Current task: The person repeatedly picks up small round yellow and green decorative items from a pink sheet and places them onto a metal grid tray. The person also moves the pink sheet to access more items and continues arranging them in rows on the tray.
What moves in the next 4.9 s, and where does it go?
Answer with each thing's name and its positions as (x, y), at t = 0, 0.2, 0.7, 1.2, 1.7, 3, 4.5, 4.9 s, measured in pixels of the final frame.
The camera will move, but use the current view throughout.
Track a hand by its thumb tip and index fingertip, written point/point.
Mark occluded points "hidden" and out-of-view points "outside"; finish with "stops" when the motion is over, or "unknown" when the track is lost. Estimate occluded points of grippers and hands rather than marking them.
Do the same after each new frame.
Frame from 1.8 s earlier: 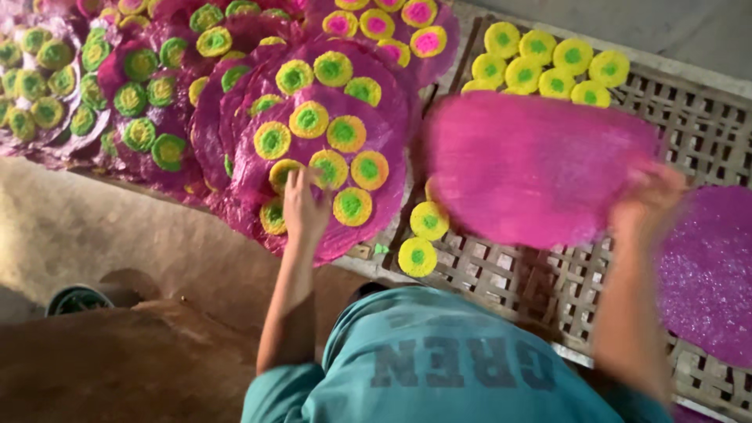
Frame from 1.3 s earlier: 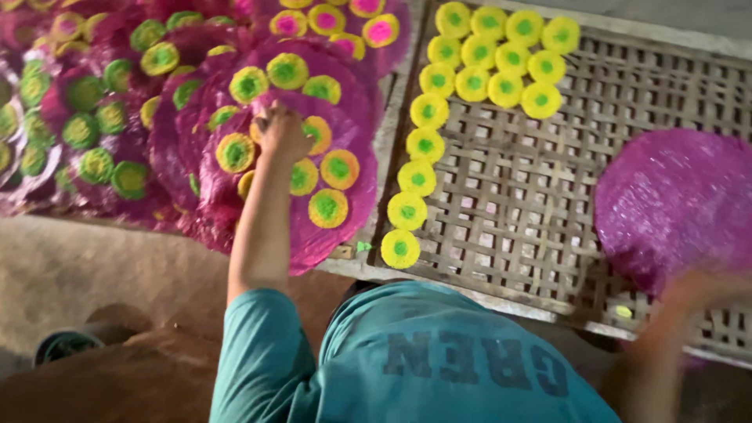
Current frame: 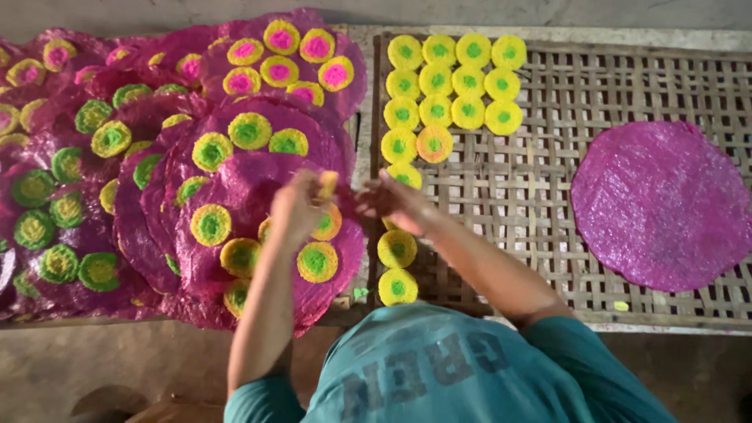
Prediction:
yellow disc with green center: (328, 184) (411, 178) (452, 132) (475, 126) stops
orange-yellow disc with green center: (325, 221) (322, 220) (314, 217) (445, 159) (493, 128) (513, 130) stops
yellow disc with green center: (269, 231) (269, 231) (269, 231) (269, 231) (273, 218) (418, 161) (449, 156) (449, 156)
orange-yellow disc with green center: (317, 261) (317, 261) (317, 261) (317, 261) (317, 261) (310, 241) (444, 188) (444, 188)
yellow disc with green center: (241, 257) (241, 257) (241, 257) (241, 257) (241, 257) (241, 257) (426, 234) (442, 220)
yellow disc with green center: (237, 297) (237, 297) (237, 297) (237, 297) (237, 297) (237, 297) (237, 297) (251, 261)
left hand: (333, 201)/(323, 186) (364, 212)/(345, 180) (311, 212)/(295, 194) (323, 212)/(304, 198) (265, 221)/(243, 213) (316, 245)/(302, 237) (302, 233)/(291, 219) (251, 264)/(227, 253)
right hand: (384, 172)/(373, 178) (424, 172)/(421, 162) (452, 133)/(464, 111) (454, 161)/(448, 153) (494, 130)/(512, 108) (428, 161)/(436, 135) (435, 235)/(433, 215) (448, 220)/(455, 193)

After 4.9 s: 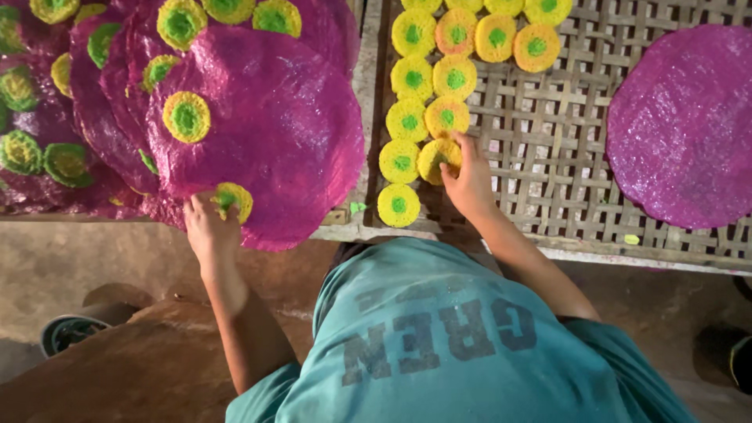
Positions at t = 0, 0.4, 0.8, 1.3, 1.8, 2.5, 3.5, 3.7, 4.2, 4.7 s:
pink plastic sheet: (259, 135) (259, 135) (259, 135) (259, 135) (259, 135) (242, 153) (707, 138) (707, 113) stops
yellow disc with green center: (439, 160) (426, 170) stops
yellow disc with green center: (231, 203) (273, 212) (425, 211) (428, 203) (419, 213) stops
yellow disc with green center: (187, 116) (187, 116) (187, 116) (185, 108) (398, 141) (469, 76) (473, 94) stops
yellow disc with green center: hidden hidden hidden hidden hidden hidden (299, 92) (301, 87) (485, 97) (492, 101)
yellow disc with green center: hidden hidden hidden hidden hidden hidden (301, 145) (301, 145) (301, 145) (274, 146)
left hand: (234, 207)/(207, 195) (282, 215)/(265, 207) (308, 184)/(295, 162) (187, 127)/(169, 129) (381, 143)/(361, 108) (330, 152)/(318, 138) (290, 96)/(268, 84) (309, 89)/(286, 75) (352, 130)/(334, 108) (285, 161)/(261, 135)
right hand: (445, 162)/(456, 131) (400, 209)/(388, 199) (429, 210)/(423, 190) (432, 206)/(436, 175) (423, 125)/(406, 123) (460, 82)/(486, 49) outside (500, 126)/(502, 112) (498, 93)/(505, 79) (505, 61)/(517, 49)

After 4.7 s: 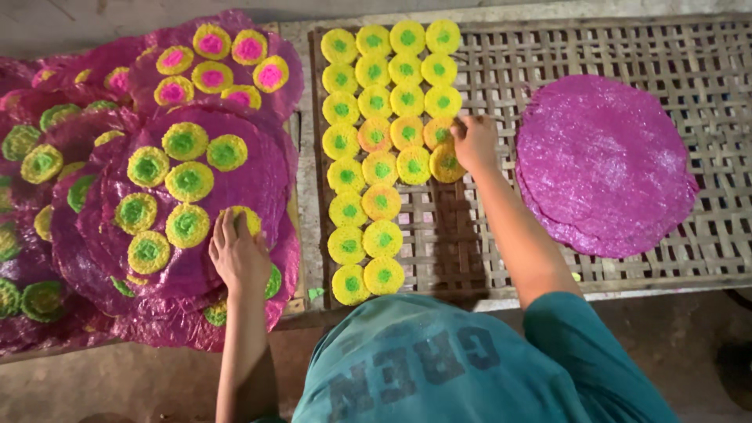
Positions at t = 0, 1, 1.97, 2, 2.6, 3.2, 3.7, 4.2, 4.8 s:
yellow disc with green center: (447, 162) (424, 154) stops
yellow disc with green center: (242, 223) (300, 220) (397, 190) stops
yellow disc with green center: (188, 226) (188, 226) (199, 204) (214, 204) (447, 187) (423, 186) stops
yellow disc with green center: (149, 251) (149, 251) (149, 251) (149, 251) (149, 251) (149, 251) (119, 237) (187, 241) (410, 213)
yellow disc with green center: (189, 181) (189, 181) (189, 181) (189, 181) (189, 181) (189, 181) (189, 181) (189, 181) (188, 161)
left hand: (262, 233)/(239, 212) (312, 231)/(300, 219) (208, 213)/(199, 206) (220, 214)/(212, 206) (354, 283)/(352, 266) (316, 299)/(306, 280) (145, 235)/(125, 224) (230, 257)/(214, 239) (179, 159)/(148, 157)
right hand: (451, 129)/(459, 119) (363, 226)/(354, 226) (375, 214)/(377, 197) (364, 225)/(364, 208) (463, 181)/(467, 165) (452, 231)/(477, 204) (354, 248)/(360, 233) (271, 238)/(256, 240) (419, 215)/(427, 198)

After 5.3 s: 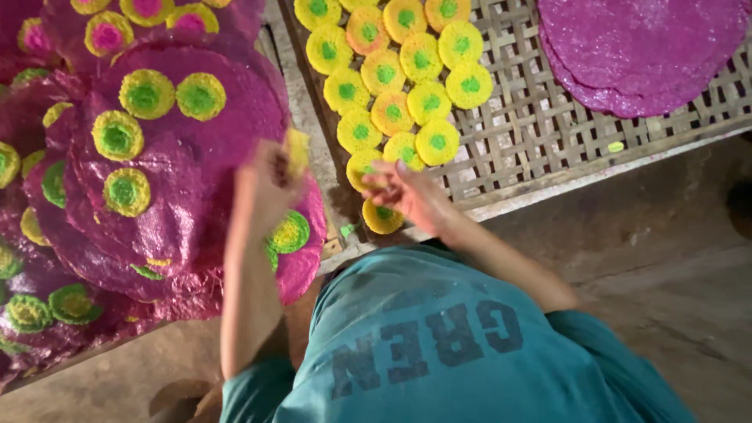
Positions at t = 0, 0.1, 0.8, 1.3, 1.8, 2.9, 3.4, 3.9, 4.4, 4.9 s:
yellow disc with green center: (296, 153) (376, 189) (454, 181) (402, 209) stops
yellow disc with green center: (147, 94) (147, 94) (153, 95) (370, 149) (474, 135) (429, 161) stops
yellow disc with green center: (201, 96) (201, 96) (201, 96) (201, 96) (210, 112) (485, 172) (438, 196) stops
yellow disc with green center: (117, 135) (117, 135) (117, 135) (117, 135) (117, 135) (126, 163) (142, 130) outside outside outside
yellow disc with green center: (127, 192) (127, 192) (127, 192) (127, 192) (127, 192) (127, 192) (127, 192) (97, 211) (93, 215) (264, 103)
left hand: (306, 176)/(289, 161) (359, 214)/(342, 179) (146, 102)/(113, 92) (341, 170)/(323, 135) (202, 123)/(182, 109) (137, 188)/(110, 187) (164, 115)/(140, 102) (96, 192)/(48, 211) (102, 203)/(67, 240) (232, 109)/(231, 94)
right hand: (401, 171)/(378, 169) (406, 177)/(385, 176) (459, 181)/(469, 154) (405, 135)/(383, 133) (478, 140)/(488, 125) (483, 178)/(495, 154) (316, 164)/(307, 153) outside outside (311, 71)/(297, 87)

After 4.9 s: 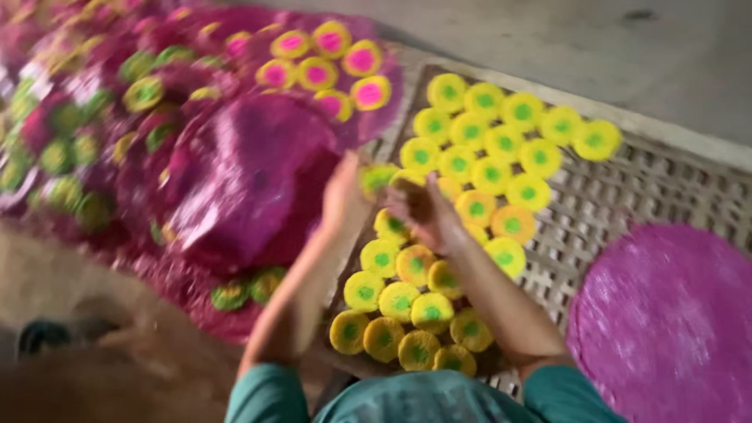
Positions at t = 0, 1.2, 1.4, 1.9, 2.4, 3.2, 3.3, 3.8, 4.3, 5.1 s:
pink plastic sheet: (253, 179) (518, 170) (587, 227) (652, 286) (671, 297) (722, 334) outside outside hidden hidden
dark pink plastic sheet: hidden (267, 177) (267, 177) (267, 177) (267, 177) (267, 177) (267, 177) (267, 177) (267, 177) (303, 203)
yellow disc with green center: (378, 180) (591, 180) stops
left hand: (353, 171)/(360, 159) (510, 224)/(522, 191) (561, 311)/(578, 260) (422, 300)/(428, 273) (371, 327)/(373, 304) (498, 359)/(509, 344) (529, 374)/(544, 358) (523, 394)/(529, 366) (269, 288)/(260, 283) (233, 224)/(220, 220)
right hand: (431, 180)/(410, 182) (572, 196)/(587, 182) (637, 270)/(644, 261) (711, 338)/outside outside outside outside outside (637, 328)/(643, 309) (378, 159)/(390, 144)

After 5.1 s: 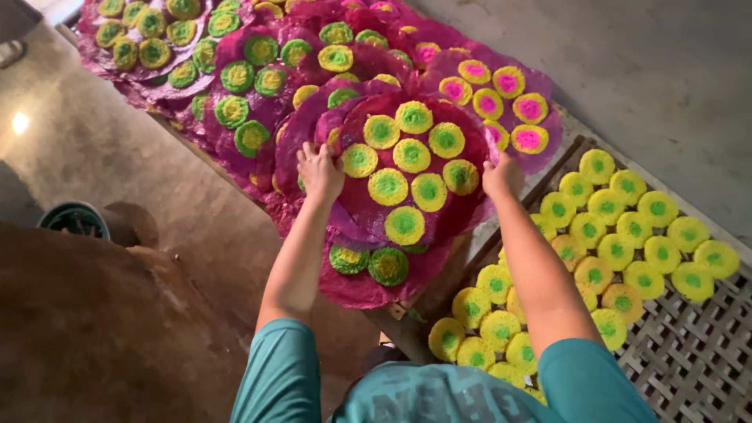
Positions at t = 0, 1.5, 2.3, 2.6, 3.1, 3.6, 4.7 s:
dark pink plastic sheet: (409, 170) (342, 153) (345, 156) (350, 147) (513, 245) (524, 262) (524, 262)
yellow disc with green center: (447, 140) (447, 140) (447, 140) (447, 140) (447, 140) (447, 140) outside
yellow disc with green center: (461, 176) (461, 176) (461, 176) (461, 176) (461, 176) (461, 176) (658, 250)
left hand: (338, 161)/(328, 153) (263, 139)/(265, 141) (279, 145)/(287, 148) (283, 127)/(288, 130) (469, 174)/(473, 174) (574, 252)/(574, 239) (647, 247)/(644, 231)
right hand: (483, 163)/(500, 155) (420, 148)/(428, 141) (430, 146)/(433, 144) (427, 136)/(438, 135) (643, 293)/(653, 296) (643, 346)/(644, 341) outside

